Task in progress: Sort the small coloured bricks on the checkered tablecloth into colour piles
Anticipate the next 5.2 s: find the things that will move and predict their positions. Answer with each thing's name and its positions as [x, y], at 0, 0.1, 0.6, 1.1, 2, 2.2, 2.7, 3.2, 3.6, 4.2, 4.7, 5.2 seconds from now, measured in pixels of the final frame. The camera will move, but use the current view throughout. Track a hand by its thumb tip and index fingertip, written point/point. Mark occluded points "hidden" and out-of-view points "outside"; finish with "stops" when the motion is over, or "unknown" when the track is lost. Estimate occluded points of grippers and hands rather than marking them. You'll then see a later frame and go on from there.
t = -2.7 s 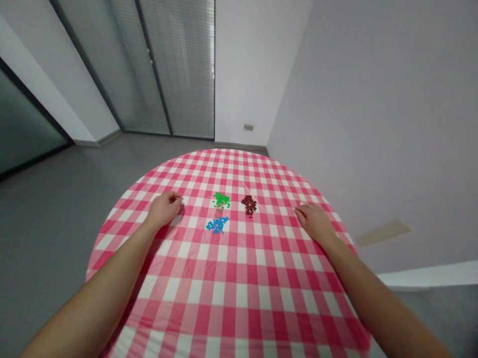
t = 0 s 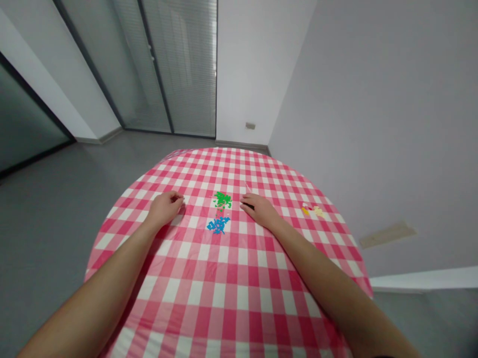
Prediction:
pile of brown bricks: [249, 206] [253, 206] [269, 205] [285, 205] stops
right hand: [241, 205]/[238, 203] [245, 204]/[241, 206] [270, 203]/[265, 205] [279, 200]/[276, 201] [315, 204]/[314, 206] [316, 204]/[314, 207] [315, 203]/[314, 207] [315, 204]/[314, 206] [321, 205]/[320, 208] [321, 205]/[319, 208] [324, 201]/[323, 199] [308, 206]/[305, 206]

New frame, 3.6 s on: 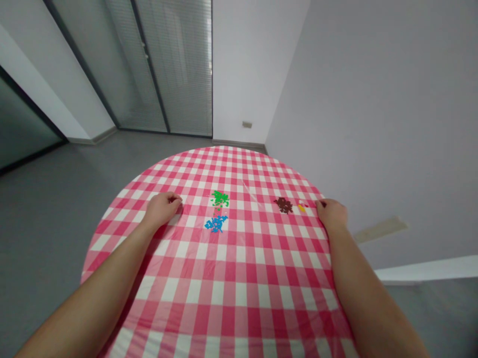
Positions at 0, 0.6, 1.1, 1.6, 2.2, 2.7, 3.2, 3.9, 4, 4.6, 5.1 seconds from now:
right hand: [317, 202]/[316, 205] [317, 202]/[315, 205] [320, 197]/[318, 196] [304, 203]/[302, 203] [312, 202]/[309, 200] [303, 201]/[296, 200] [303, 202]/[298, 202] [300, 209]/[296, 208] [298, 208]/[295, 208] [308, 209]/[302, 210] [317, 206]/[315, 204]

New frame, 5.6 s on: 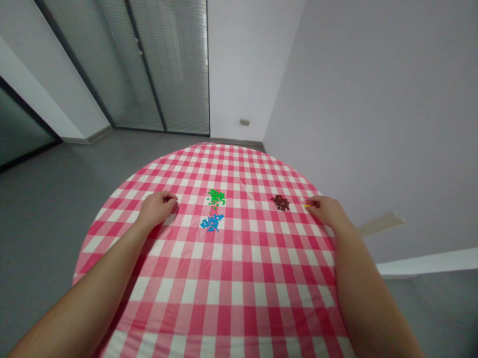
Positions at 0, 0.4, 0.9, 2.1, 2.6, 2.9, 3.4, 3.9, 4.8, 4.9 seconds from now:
pile of brown bricks: [280, 203] [283, 202] [286, 201] [290, 202] stops
pile of blue bricks: [212, 222] [212, 222] [212, 222] [212, 222] [212, 222] [208, 229] [220, 231] [234, 234] [295, 226] [301, 225]
right hand: [307, 206]/[305, 202] [270, 203]/[269, 193] [279, 197]/[275, 199] [241, 221]/[237, 221] [203, 232]/[200, 222] [192, 236]/[190, 227] [199, 233]/[196, 236] [226, 247]/[223, 225] [285, 222]/[280, 222] [291, 220]/[287, 220]

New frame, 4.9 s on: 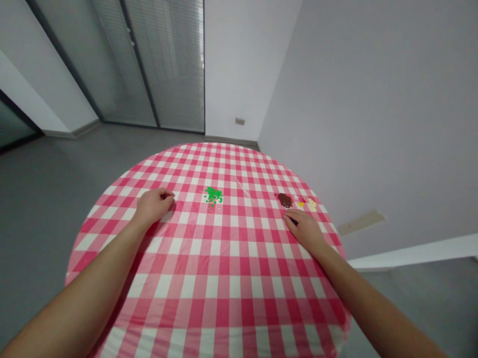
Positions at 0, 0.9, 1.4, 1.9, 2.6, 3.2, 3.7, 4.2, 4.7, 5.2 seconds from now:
pile of blue bricks: [294, 221] [316, 217] [312, 216] [316, 221] stops
pile of green bricks: [214, 195] [214, 195] [214, 195] [214, 195] hidden hidden hidden hidden [296, 218] [300, 216]
right hand: [285, 217]/[281, 217] [308, 213]/[307, 215] [298, 210]/[296, 208] [199, 215]/[204, 188] [200, 210]/[195, 214] [240, 227]/[234, 226] [277, 219]/[271, 217] [280, 217]/[276, 217] [288, 214]/[284, 213] [291, 211]/[289, 212]

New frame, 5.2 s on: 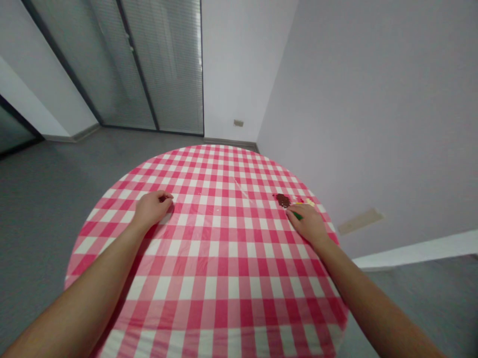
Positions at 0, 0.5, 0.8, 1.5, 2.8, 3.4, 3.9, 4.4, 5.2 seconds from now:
left hand: [170, 199]/[171, 199] [170, 199]/[171, 199] [163, 193]/[162, 188] [185, 238]/[187, 213] unknown
right hand: [288, 211]/[286, 212] [321, 189]/[315, 191] [312, 200]/[306, 199] [256, 252]/[257, 223] [254, 252]/[254, 231] unknown

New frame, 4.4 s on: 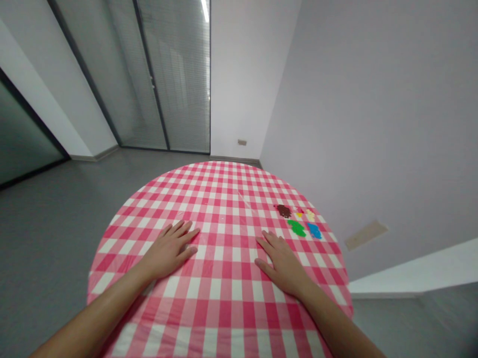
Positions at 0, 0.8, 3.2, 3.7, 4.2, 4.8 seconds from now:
pile of brown bricks: [284, 211] [284, 211] [284, 211] [284, 209] [255, 231] [253, 235]
pile of blue bricks: [314, 230] [314, 230] [312, 231] [297, 228] [279, 223] [277, 230]
pile of green bricks: [297, 228] [297, 228] [297, 228] [295, 231] [297, 235] [270, 250]
right hand: [257, 259]/[256, 239] [257, 260]/[256, 239] [301, 213]/[302, 208] [277, 207]/[276, 206] [249, 236]/[242, 226] [291, 226]/[294, 214]

